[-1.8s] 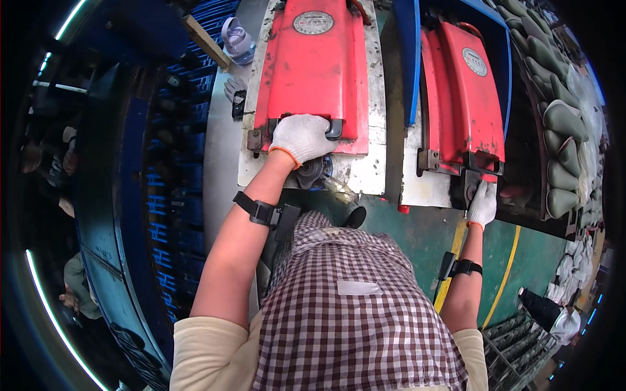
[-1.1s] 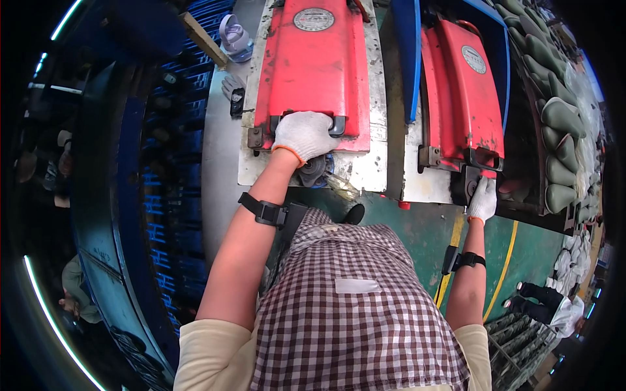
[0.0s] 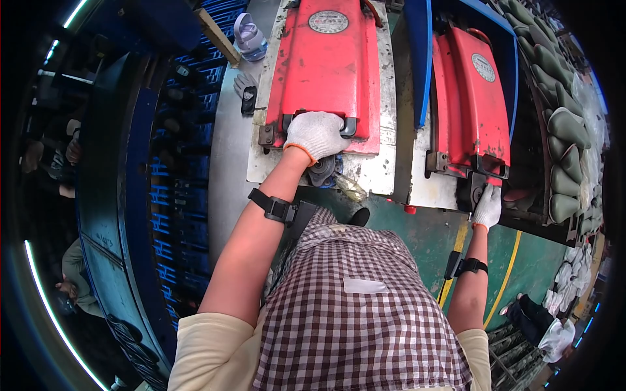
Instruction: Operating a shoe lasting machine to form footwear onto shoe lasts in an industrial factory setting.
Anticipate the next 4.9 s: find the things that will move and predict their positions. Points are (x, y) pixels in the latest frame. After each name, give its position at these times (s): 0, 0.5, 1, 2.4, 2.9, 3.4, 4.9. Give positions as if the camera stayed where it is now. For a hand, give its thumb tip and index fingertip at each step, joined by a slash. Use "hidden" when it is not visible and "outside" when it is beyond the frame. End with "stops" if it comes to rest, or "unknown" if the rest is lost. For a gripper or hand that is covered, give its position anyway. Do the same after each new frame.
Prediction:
red press lid with black handle: (324, 72) (323, 73) (324, 72) (330, 70) (329, 67) (324, 71) (322, 8)
metal latch lever with taped handle: (335, 177) (335, 177) (335, 177) (335, 177) (335, 177) (321, 178) (289, 198)
left hand: (347, 143)/(333, 135) (346, 144)/(332, 135) (346, 144)/(332, 135) (342, 142)/(328, 132) (352, 146)/(331, 136) (351, 145)/(334, 134) (250, 130)/(245, 101)
right hand: (490, 183)/(495, 186) (490, 184)/(493, 186) (490, 184)/(494, 186) (276, 341)/(273, 321) (328, 191)/(337, 180) (292, 205)/(300, 217) (364, 183)/(339, 154)

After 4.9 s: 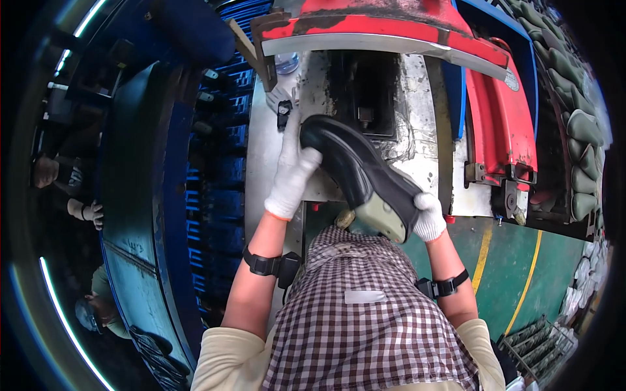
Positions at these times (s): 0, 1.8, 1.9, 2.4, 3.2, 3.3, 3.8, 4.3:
metal latch lever with taped handle: (345, 215) (363, 201) (363, 203) (366, 202) (373, 187) stops
black shoe on green last: (360, 176) (193, 185) (196, 182) (201, 175) (201, 175) (201, 175) hidden hidden
black shoe on green last: hidden hidden hidden (205, 246) (271, 186) (282, 177) (370, 81) (366, 90)
left hand: (312, 148)/(296, 116) (205, 190)/(202, 193) (208, 187)/(196, 196) (187, 239)/(197, 244) (256, 220)/(273, 192) (266, 210)/(278, 184) (224, 76)/(188, 39) unknown
right hand: (420, 198)/(390, 169) (365, 169)/(366, 164) (366, 167)/(368, 165) (368, 168)/(373, 170) (298, 205)/(304, 164) (299, 196)/(309, 157) (354, 95)/(375, 70) (362, 106)/(381, 83)

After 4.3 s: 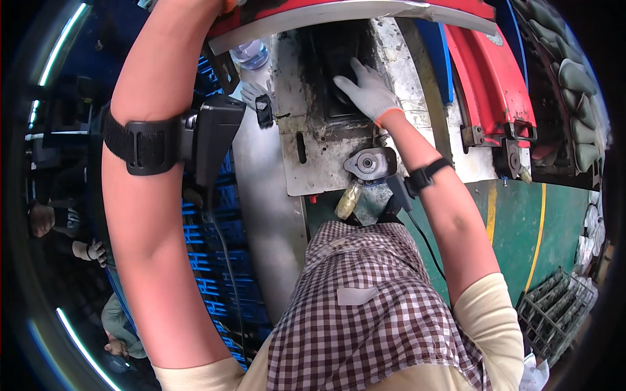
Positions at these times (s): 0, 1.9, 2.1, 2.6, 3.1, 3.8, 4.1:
right hand: (341, 86)/(357, 58) (520, 158)/(518, 158) (518, 155)/(513, 158) (519, 152)/(515, 154) (516, 152)/(512, 155) (518, 156)/(514, 160) (519, 156)/(515, 160)

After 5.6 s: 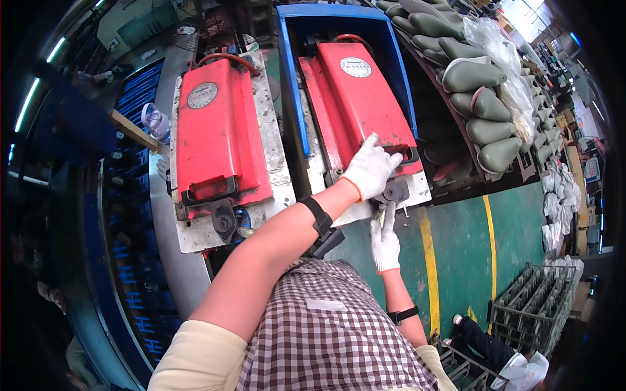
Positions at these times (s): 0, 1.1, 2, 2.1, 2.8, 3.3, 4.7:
red press lid with black handle: (360, 108) (433, 26) (388, 25) stops
metal latch lever with taped handle: (388, 200) (375, 207) stops
black shoe on green last: hidden (368, 126) (276, 235) (271, 238) (199, 247) (183, 276) (140, 260)
left hand: (386, 170)/(394, 162) (392, 18)/outside (228, 231)/(208, 202) (217, 231)/(202, 207) (153, 267)/(178, 242) (168, 285)/(175, 276) (145, 314)/(148, 310)
right hand: (372, 223)/(393, 203) (384, 125)/(371, 128) (319, 227)/(293, 231) (310, 227)/(288, 233) (198, 229)/(193, 262) (199, 258)/(189, 239) (258, 219)/(245, 207)

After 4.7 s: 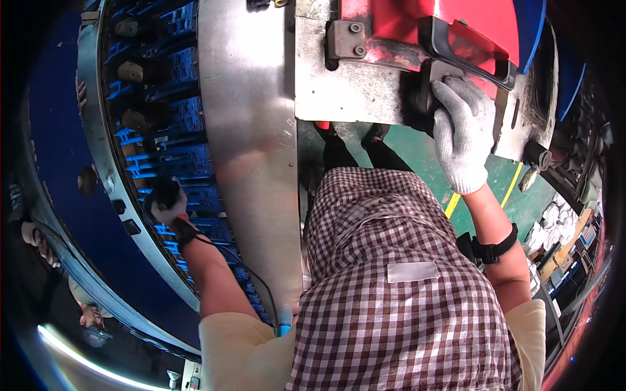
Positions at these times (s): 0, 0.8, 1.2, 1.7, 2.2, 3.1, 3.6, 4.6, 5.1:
red press lid with black handle: (435, 24) (435, 24) (435, 24) (435, 24) (435, 24) (435, 24) (435, 24) outside outside
red press lid with black handle: hidden hidden hidden hidden hidden (555, 60) (570, 70) stops
metal latch lever with taped handle: (445, 103) (469, 145) (486, 185) (486, 185) (486, 185) (486, 185) (486, 185) (435, 167) (429, 166)
metal latch lever with taped handle: (537, 164) (537, 164) (537, 164) (537, 164) (537, 164) (531, 170) (552, 189) stops
black shoe on green last: (164, 192) (527, 88) (564, 72) (555, 54) (559, 74) hidden hidden hidden hidden
left hand: (153, 197)/(157, 187) (478, 181)/(450, 91) unknown
right hand: (444, 111)/(439, 85) (521, 202)/(536, 110) (558, 82)/(574, 69) (539, 76)/(556, 56) (561, 102)/(575, 101) (528, 190)/(523, 185) (527, 168)/(526, 159) (380, 135)/(374, 103) (380, 133)/(375, 100)

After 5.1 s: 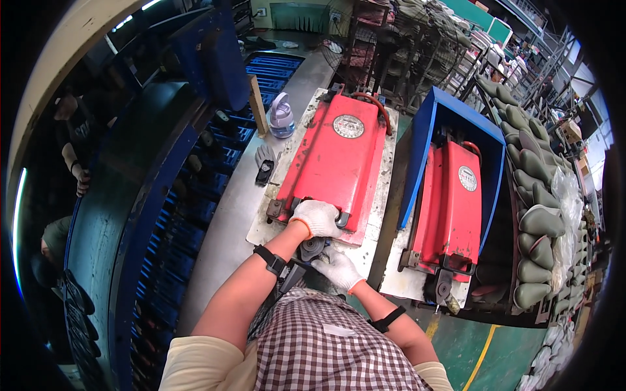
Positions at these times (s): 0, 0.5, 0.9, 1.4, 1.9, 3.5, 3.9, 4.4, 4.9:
red press lid with black handle: (336, 166) (335, 166) (335, 165) (335, 165) (334, 165) (334, 167) (338, 163) (358, 128) (358, 128)
metal latch lever with taped handle: (317, 252) (317, 250) (318, 250) (318, 250) (317, 250) (314, 254) (307, 247) (298, 250) (298, 250)
black shoe on green last: hidden hidden hidden hidden hidden hidden hidden (338, 172) (263, 204)
right hand: (314, 262)/(319, 251) (314, 263)/(318, 250) (314, 262)/(316, 251) (313, 262)/(316, 251) (315, 265)/(318, 254) (285, 260)/(285, 279) (314, 252)/(314, 260) (318, 191)/(342, 167) (286, 221)/(286, 201)

